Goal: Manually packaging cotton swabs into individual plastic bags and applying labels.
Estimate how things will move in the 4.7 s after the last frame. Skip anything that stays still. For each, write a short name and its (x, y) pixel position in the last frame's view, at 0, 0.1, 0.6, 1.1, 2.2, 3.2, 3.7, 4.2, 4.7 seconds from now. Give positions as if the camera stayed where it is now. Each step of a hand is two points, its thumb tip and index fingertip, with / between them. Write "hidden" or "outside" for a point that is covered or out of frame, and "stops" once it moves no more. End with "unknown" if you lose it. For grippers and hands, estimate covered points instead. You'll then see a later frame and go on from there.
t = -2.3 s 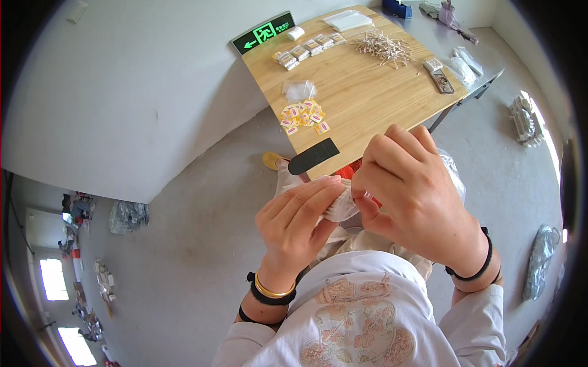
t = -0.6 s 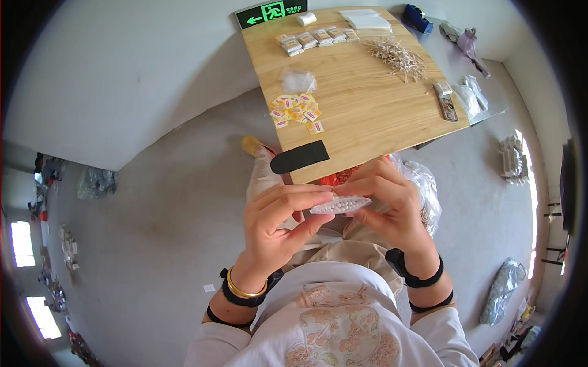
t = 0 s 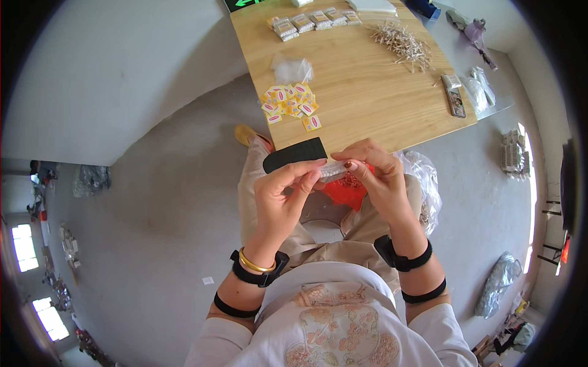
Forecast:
clear zip bag of cotton swabs: (334, 171) (332, 166) (322, 150) (319, 151) (313, 157) (310, 160) (313, 163) (313, 165) (328, 184)
left hand: (316, 174)/(320, 163) (317, 168)/(321, 159) (313, 149)/(312, 153) (313, 149)/(309, 150) (308, 156)/(308, 157) (303, 155)/(295, 158) (317, 167)/(310, 150) (320, 169)/(306, 139) (315, 192)/(320, 173)
right hand: (345, 166)/(335, 157) (343, 161)/(338, 152) (332, 150)/(328, 145) (330, 152)/(328, 144) (320, 153)/(321, 152) (339, 147)/(338, 147) (327, 161)/(327, 158) (326, 158)/(325, 157) (332, 197)/(326, 171)

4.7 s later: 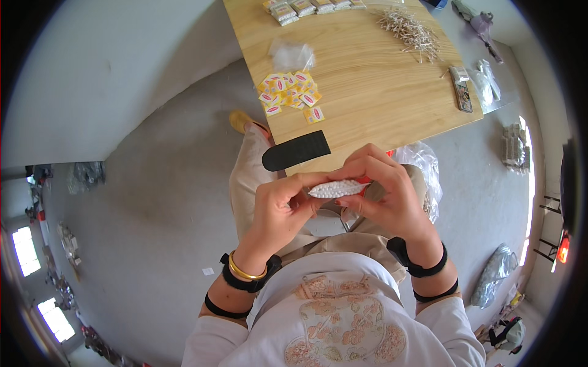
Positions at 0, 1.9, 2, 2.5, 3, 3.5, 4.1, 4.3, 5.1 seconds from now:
clear zip bag of cotton swabs: (336, 189) (376, 306) (378, 305) (374, 303) (375, 288) (368, 307) (370, 317) stops
left hand: (321, 196)/(327, 176) (363, 323)/(363, 329) (362, 323)/(363, 330) (367, 324)/(360, 327) (364, 311)/(358, 308) (348, 300)/(353, 299) (351, 312)/(355, 307) (354, 314)/(357, 306) (348, 313)/(348, 333)
right hand: (341, 204)/(336, 177) (362, 293)/(351, 271) (362, 292)/(351, 271) (358, 288)/(348, 270) (356, 280)/(345, 261) (371, 320)/(374, 289) (372, 332)/(370, 309) (371, 327)/(369, 304) (372, 318)/(370, 307)

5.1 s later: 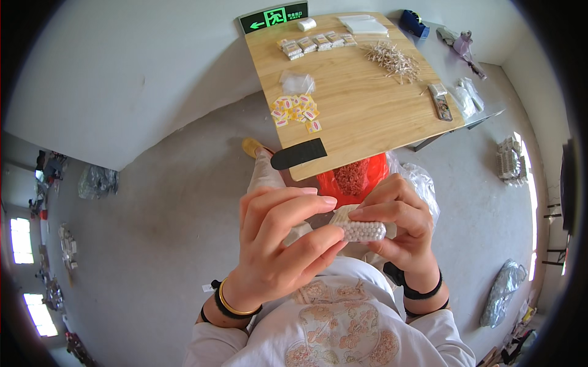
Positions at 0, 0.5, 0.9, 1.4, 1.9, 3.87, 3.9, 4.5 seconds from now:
clear zip bag of cotton swabs: (356, 227) (353, 230) (358, 233) (361, 240) (361, 243) (358, 269) (357, 271) (352, 277)
left hand: (337, 237)/(336, 232) (340, 238)/(333, 237) (342, 244)/(336, 227) (340, 254)/(342, 240) (345, 257)/(337, 242) (329, 270)/(336, 248) (329, 272)/(336, 251) (333, 285)/(330, 266)
right hand: (360, 241)/(354, 216) (358, 242)/(351, 219) (361, 249)/(355, 218) (351, 263)/(356, 238) (354, 264)/(358, 244) (366, 268)/(359, 245) (365, 270)/(359, 248) (357, 286)/(355, 266)

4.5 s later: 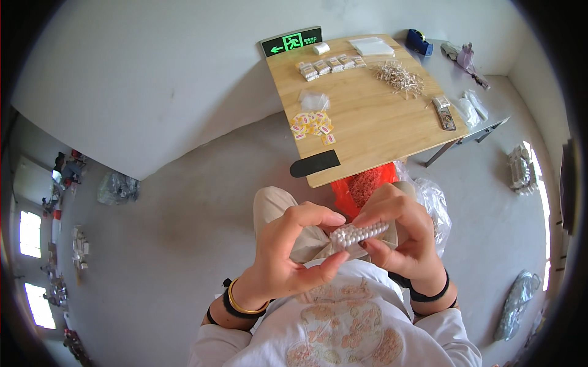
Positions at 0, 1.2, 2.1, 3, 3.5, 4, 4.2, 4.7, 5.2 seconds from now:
clear zip bag of cotton swabs: (358, 236) (359, 223) (367, 221) (357, 214) (346, 206) (345, 209) (346, 211) (352, 213) (348, 216)
left hand: (342, 248)/(339, 221) (345, 233)/(343, 212) (354, 234)/(357, 212) (341, 230)/(338, 216) (331, 234)/(329, 232) (330, 230)/(329, 228) (324, 215)/(325, 212) (328, 215)/(332, 214) (335, 231)/(336, 236)
right hand: (363, 247)/(360, 223) (363, 235)/(363, 207) (370, 234)/(374, 207) (364, 241)/(365, 219) (361, 243)/(359, 233) (360, 244)/(358, 237) (361, 245)/(359, 239) (364, 241)/(365, 234) (361, 243)/(362, 233)

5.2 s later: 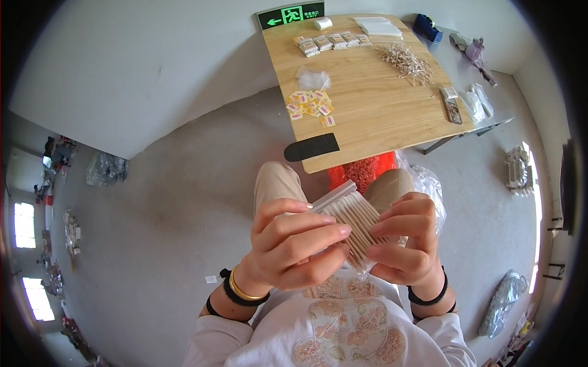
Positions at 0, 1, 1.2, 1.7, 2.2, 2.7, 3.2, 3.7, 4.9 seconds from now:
clear zip bag of cotton swabs: (354, 227) (356, 234) (355, 232) (355, 233) (358, 234) (358, 235) (356, 238) (359, 243) (351, 198)
left hand: (338, 243)/(340, 252) (352, 255)/(339, 250) (344, 251)/(344, 248) (351, 255)/(337, 248) (357, 251)/(344, 242) (344, 243)/(347, 236) (356, 256)/(347, 246) (340, 232)/(341, 230) (324, 221)/(315, 178)
right hand: (364, 254)/(369, 251) (362, 261)/(366, 263) (362, 260)/(364, 264) (360, 260)/(359, 262) (359, 260)/(360, 260) (362, 258)/(361, 256) (359, 255)/(362, 247) (367, 265)/(369, 268) (365, 241)/(379, 235)

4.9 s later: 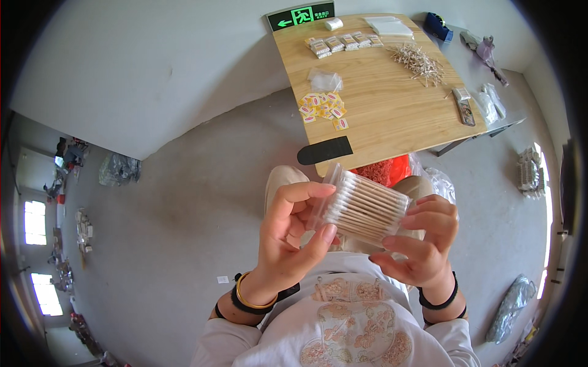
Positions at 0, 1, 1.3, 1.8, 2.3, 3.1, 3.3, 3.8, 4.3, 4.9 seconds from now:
clear zip bag of cotton swabs: (362, 207) (350, 191) (353, 190) (353, 186) (343, 181) (339, 181) (347, 184) (355, 188) (358, 188) (351, 186)
left hand: (334, 230)/(326, 187) (322, 222)/(301, 197) (324, 215)/(306, 196) (322, 206)/(305, 187) (312, 201)/(299, 188) (314, 208)/(298, 196) (320, 211)/(303, 194) (314, 210)/(312, 191) (330, 219)/(324, 205) (327, 215)/(326, 202)
right hand: (375, 250)/(388, 245) (383, 219)/(392, 206) (378, 213)/(391, 199) (366, 207)/(363, 183) (396, 190)/(378, 179) (399, 186)/(390, 170) (377, 200)/(370, 179) (378, 202)/(369, 179) (354, 209)/(353, 162) (351, 205)/(347, 164)

